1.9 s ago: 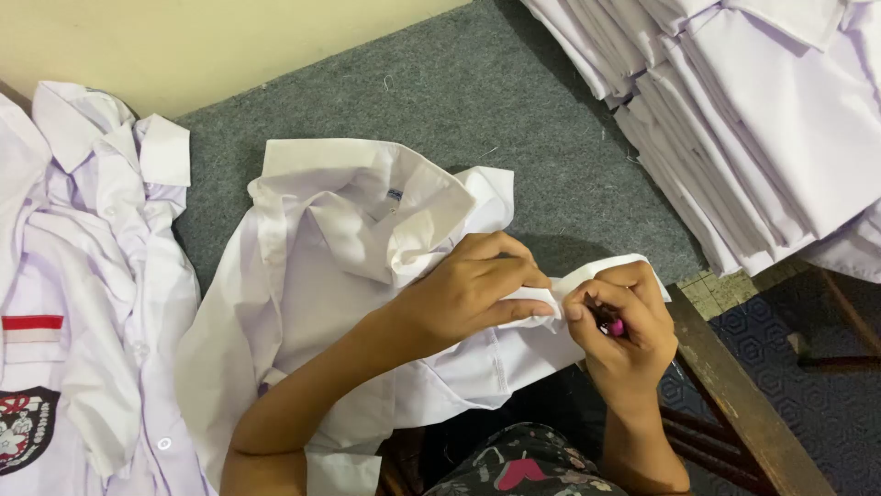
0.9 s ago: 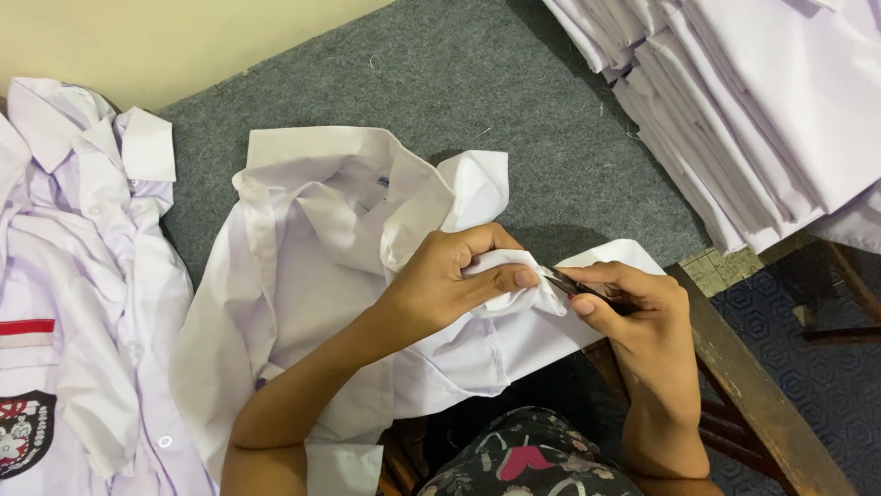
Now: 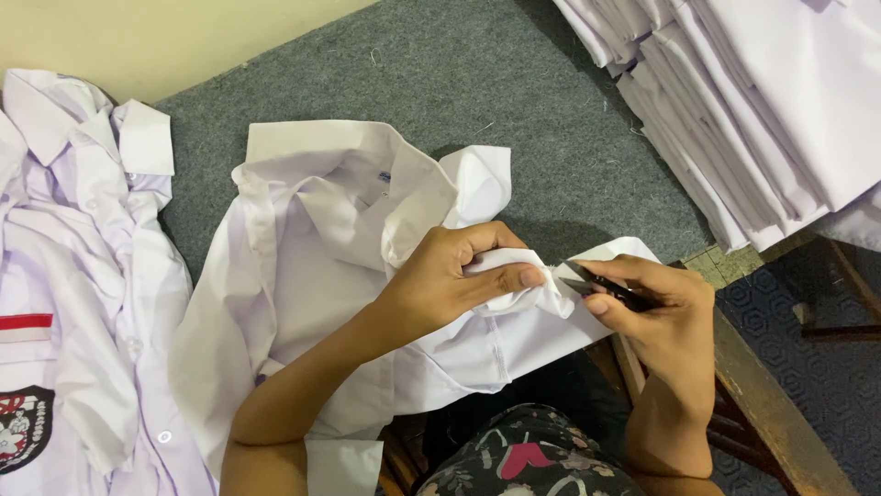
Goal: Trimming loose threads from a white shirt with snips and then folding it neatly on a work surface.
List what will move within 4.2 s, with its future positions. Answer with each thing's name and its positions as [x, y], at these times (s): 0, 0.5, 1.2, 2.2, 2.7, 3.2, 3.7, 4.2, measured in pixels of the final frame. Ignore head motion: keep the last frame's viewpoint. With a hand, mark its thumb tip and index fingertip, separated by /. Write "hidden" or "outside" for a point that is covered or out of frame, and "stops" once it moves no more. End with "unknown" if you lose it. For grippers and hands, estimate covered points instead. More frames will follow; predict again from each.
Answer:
white collared shirt: [358, 276] [360, 274] [358, 276] [356, 277] [368, 280] [375, 292] [368, 292] [359, 300]
black and pink thread snips: [606, 287] [592, 292] [600, 292] [635, 261] [628, 237] [632, 262] [713, 248] [749, 183]
left hand: [537, 274]/[534, 273] [536, 273]/[539, 269] [540, 285]/[528, 284] [541, 289]/[539, 284] [475, 307]/[516, 301] [299, 172]/[284, 192] [411, 207]/[421, 172] [449, 255]/[452, 253]
right hand: [574, 295]/[577, 264] [561, 293]/[560, 275] [571, 298]/[572, 271] [618, 263]/[621, 240] [584, 253]/[606, 255] [586, 292]/[631, 278] [636, 252]/[695, 261] [704, 172]/[728, 170]

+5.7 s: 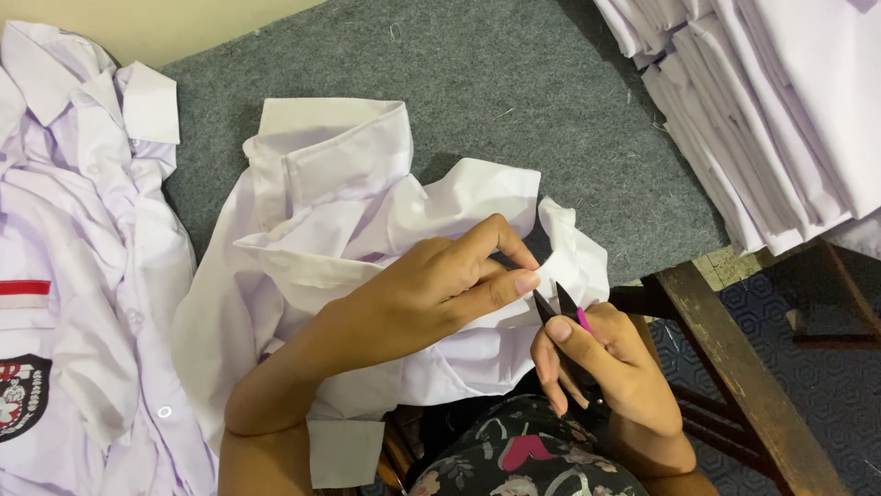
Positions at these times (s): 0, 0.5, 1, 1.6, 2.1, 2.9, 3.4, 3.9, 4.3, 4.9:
black and pink thread snips: [570, 322] [572, 320] [567, 317] [568, 319] [631, 305] [633, 253] [657, 236] [661, 318] [676, 278] [671, 289]
left hand: [531, 281]/[523, 283] [528, 270]/[517, 284] [526, 263]/[513, 283] [527, 262]/[512, 285] [490, 287]/[463, 293] [430, 191]/[463, 152] [537, 268]/[553, 257] [540, 270]/[556, 262] [541, 258]/[555, 251] [546, 255]/[550, 253]
right hand: [550, 321]/[540, 381] [545, 316]/[542, 378] [542, 314]/[538, 373] [541, 315]/[537, 370] [616, 307]/[600, 355] [563, 248]/[606, 261] [575, 232]/[636, 246] [580, 271]/[636, 306] [565, 266]/[647, 278] [587, 272]/[653, 273]

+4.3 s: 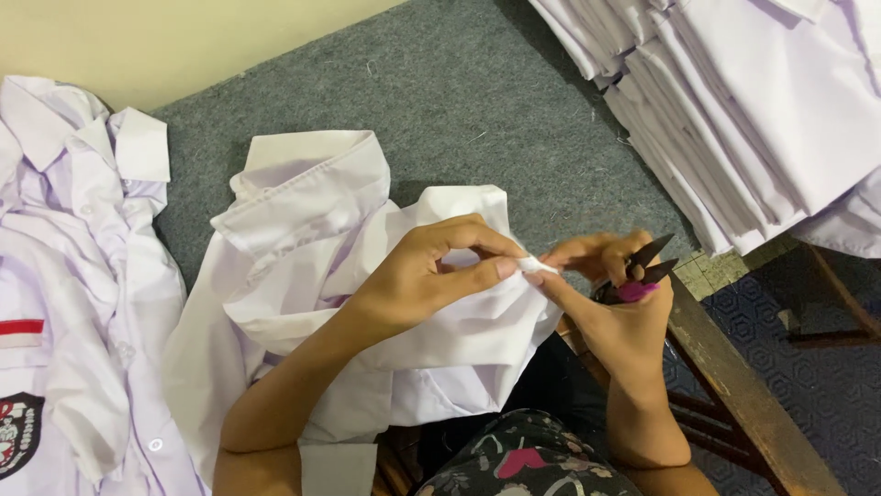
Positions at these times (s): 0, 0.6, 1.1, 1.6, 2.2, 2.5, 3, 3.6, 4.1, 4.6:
black and pink thread snips: [635, 277] [633, 288] [585, 334] [582, 341] [587, 343] [586, 339] [574, 330] stops
left hand: [508, 265]/[522, 258] [514, 263]/[519, 261] [530, 278]/[534, 289] [536, 290]/[536, 298] [538, 294]/[540, 301] [539, 292]/[543, 293] stops
right hand: [535, 273]/[609, 279] [556, 277]/[616, 274] [608, 335]/[559, 340] [602, 319]/[556, 361] [609, 320]/[560, 368] [608, 310]/[563, 368] [598, 317]/[552, 346] [599, 327]/[562, 351] [601, 321]/[554, 348] [602, 322]/[554, 348]

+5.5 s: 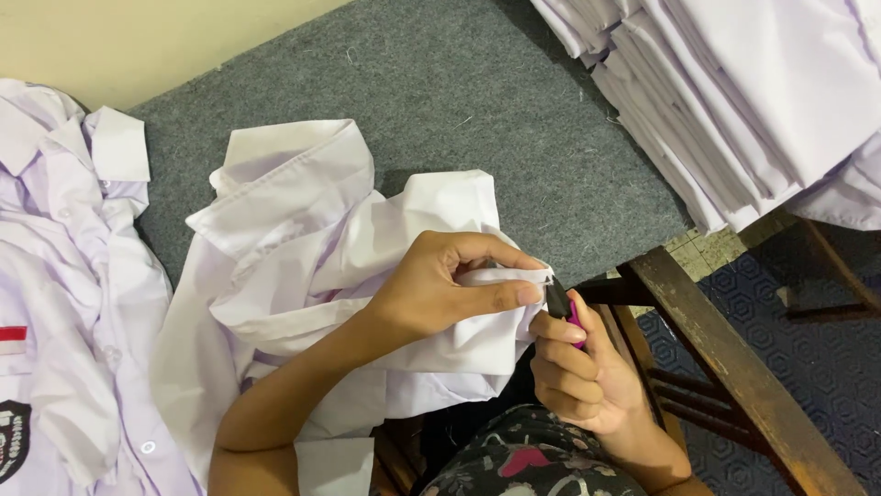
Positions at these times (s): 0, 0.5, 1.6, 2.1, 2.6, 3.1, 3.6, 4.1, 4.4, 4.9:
white collared shirt: [340, 280] [340, 282] [337, 286] [334, 286] [340, 282] [341, 280] [339, 283] [346, 290] [355, 287] [359, 296]
black and pink thread snips: [564, 310] [566, 315] [596, 310] [615, 295] [574, 293] [566, 293] [608, 258] [590, 281] [637, 251] [681, 198]
left hand: [534, 295]/[541, 272] [527, 292]/[540, 262] [532, 301]/[556, 266] [527, 286]/[524, 279] [529, 284]/[525, 283] [530, 290]/[527, 291] [532, 294]/[532, 291] [521, 281]/[548, 253] [493, 233]/[472, 246] [429, 172]/[431, 180]
right hand: [576, 291]/[578, 337] [576, 298]/[579, 345] [566, 289]/[562, 284] [566, 290]/[578, 263] [551, 319]/[552, 272] [549, 304]/[544, 283] [612, 268]/[586, 238] [526, 286]/[571, 274] [572, 240]/[611, 247] [639, 192]/[677, 171]

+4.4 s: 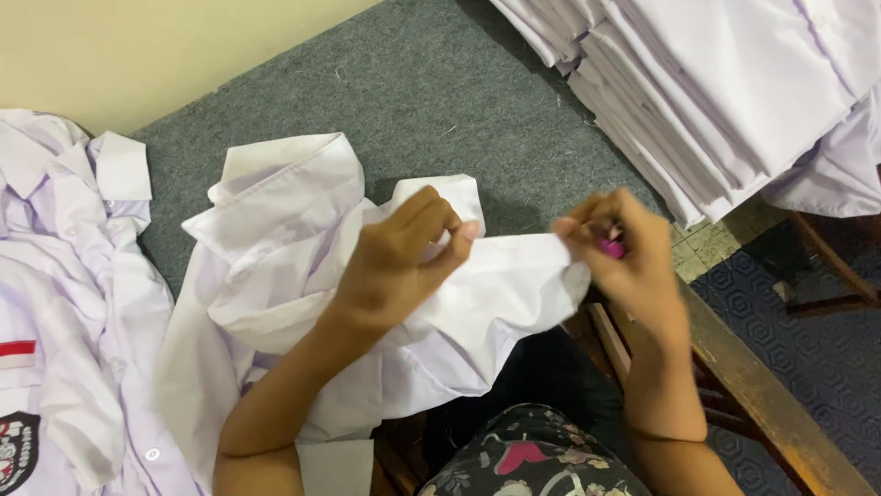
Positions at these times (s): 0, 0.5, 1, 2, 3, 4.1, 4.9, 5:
white collared shirt: [347, 285] [351, 294] [354, 302] [353, 300] [353, 300] [345, 304] [337, 308] [338, 307]
black and pink thread snips: [610, 240] [654, 193] [628, 193] [579, 193] stops
left hand: [474, 228]/[455, 241] [413, 174]/[415, 182] [414, 202]/[393, 206] [412, 203]/[399, 207] [409, 203]/[398, 207] [451, 240]/[466, 197] [464, 254]/[479, 228] [471, 254]/[478, 239]
right hand: [552, 234]/[588, 238] [616, 187]/[650, 166] [561, 194]/[568, 174] [492, 227]/[494, 212] [497, 222]/[498, 220] [500, 218]/[485, 197] [543, 196]/[525, 209] [508, 243]/[501, 229]

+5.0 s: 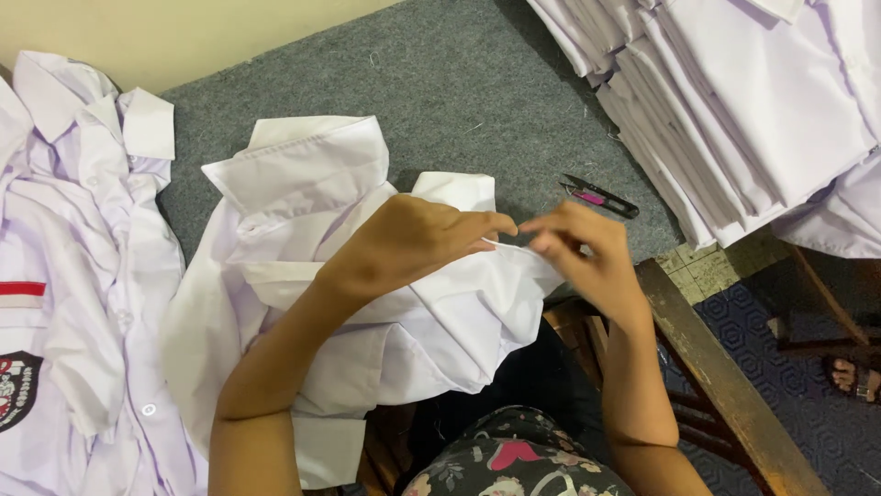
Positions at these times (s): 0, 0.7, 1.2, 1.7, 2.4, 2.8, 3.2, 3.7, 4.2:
black and pink thread snips: [599, 197] [593, 194] [607, 209] [605, 281] [629, 313] [621, 313] [640, 288] [631, 335] [628, 321]
left hand: [491, 243]/[499, 229] [500, 255]/[510, 226] [493, 247]/[512, 236] [513, 287]/[505, 249] [512, 264]/[495, 295] [516, 283]/[499, 310] [516, 287]/[500, 311] [514, 300]/[497, 315] [518, 303]/[498, 316]
right hand: [527, 237]/[521, 223] [591, 213]/[608, 185] [616, 224]/[606, 207] [536, 290]/[587, 281] [551, 302]/[602, 324] [535, 306]/[592, 327] [557, 275]/[608, 302] [541, 325]/[595, 337] [541, 311]/[593, 330]

